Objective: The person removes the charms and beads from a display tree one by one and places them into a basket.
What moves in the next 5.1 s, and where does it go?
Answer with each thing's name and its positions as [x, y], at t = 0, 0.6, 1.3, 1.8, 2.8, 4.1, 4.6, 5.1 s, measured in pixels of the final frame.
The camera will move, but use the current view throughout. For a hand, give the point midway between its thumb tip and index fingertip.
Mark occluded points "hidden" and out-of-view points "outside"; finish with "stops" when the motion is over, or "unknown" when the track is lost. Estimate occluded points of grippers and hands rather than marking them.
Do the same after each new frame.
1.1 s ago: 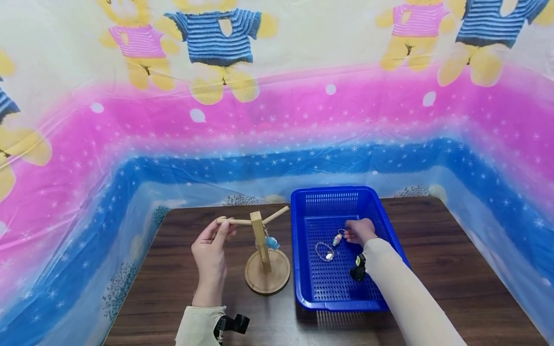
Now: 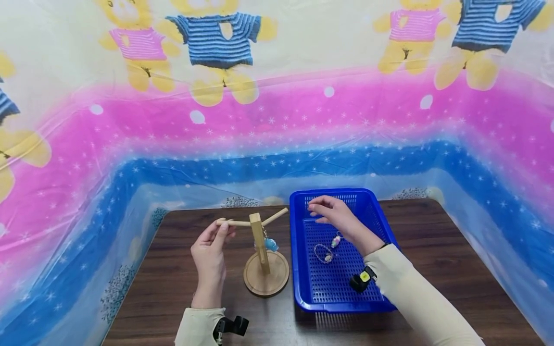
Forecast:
left hand: [223, 217] [224, 216] [226, 216] [235, 230] [255, 255] [236, 246] [236, 238] [235, 233]
right hand: [303, 204] [284, 206] [282, 210] [283, 211] [285, 217] [271, 238] [259, 243] [251, 245]

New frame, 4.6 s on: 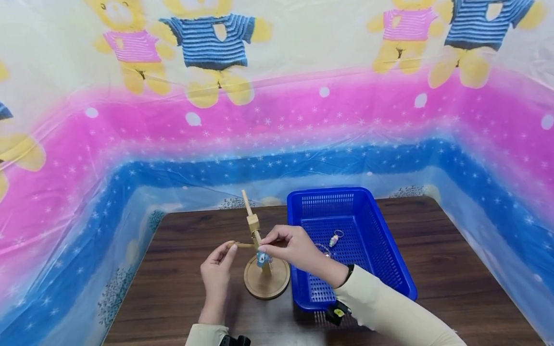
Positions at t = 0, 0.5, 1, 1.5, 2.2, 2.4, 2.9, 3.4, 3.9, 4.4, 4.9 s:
right hand: [256, 244] [248, 246] [251, 241] [259, 233] [255, 230] [256, 230] [257, 230] [256, 234] [256, 239] [256, 242] [257, 245]

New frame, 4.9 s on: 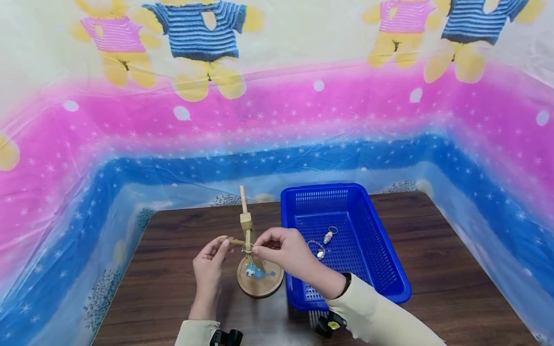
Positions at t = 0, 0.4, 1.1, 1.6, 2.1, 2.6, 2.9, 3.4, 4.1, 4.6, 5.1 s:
blue charm keychain: [254, 267] [258, 272] [290, 262] [301, 247] [308, 234] [315, 226] [316, 223] [324, 220] stops
right hand: [250, 245] [258, 250] [288, 239] [300, 225] [308, 214] [313, 206] [314, 205] [320, 204] [318, 206] [327, 209] [329, 213]

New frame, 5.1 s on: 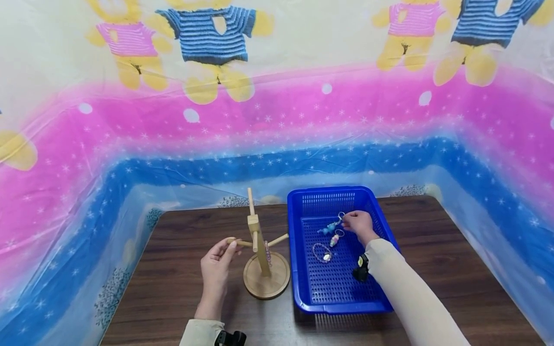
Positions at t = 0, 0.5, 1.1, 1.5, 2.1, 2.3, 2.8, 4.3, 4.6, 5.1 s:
right hand: [336, 216] [337, 223] [335, 225] [337, 228] [337, 229] [338, 229] [337, 228] [295, 218] [287, 226] [283, 229]

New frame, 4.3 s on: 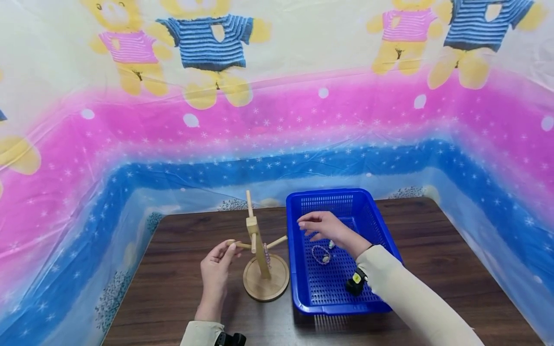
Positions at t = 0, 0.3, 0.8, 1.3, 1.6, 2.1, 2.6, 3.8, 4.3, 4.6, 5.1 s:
left hand: [233, 238] [233, 238] [232, 237] [233, 237] [233, 237] [233, 237] [234, 235] [238, 224] [240, 223] [221, 222] [218, 228]
right hand: [294, 220] [286, 228] [281, 231] [280, 232] [280, 233] [280, 236] [281, 240] [271, 260] [260, 267] stops

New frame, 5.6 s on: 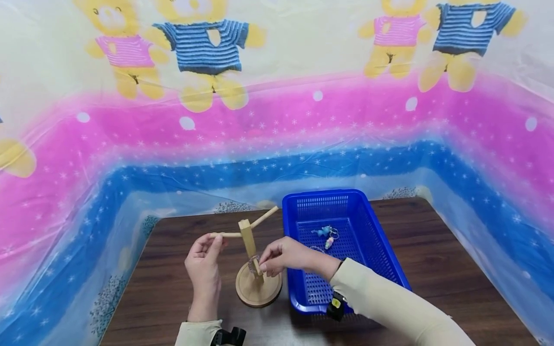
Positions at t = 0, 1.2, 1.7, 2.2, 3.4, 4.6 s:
pink bead bracelet: [254, 266] [253, 266] [254, 267] [257, 271] [283, 269] [316, 263]
right hand: [257, 262] [257, 256] [256, 256] [257, 259] [281, 255] [314, 249]

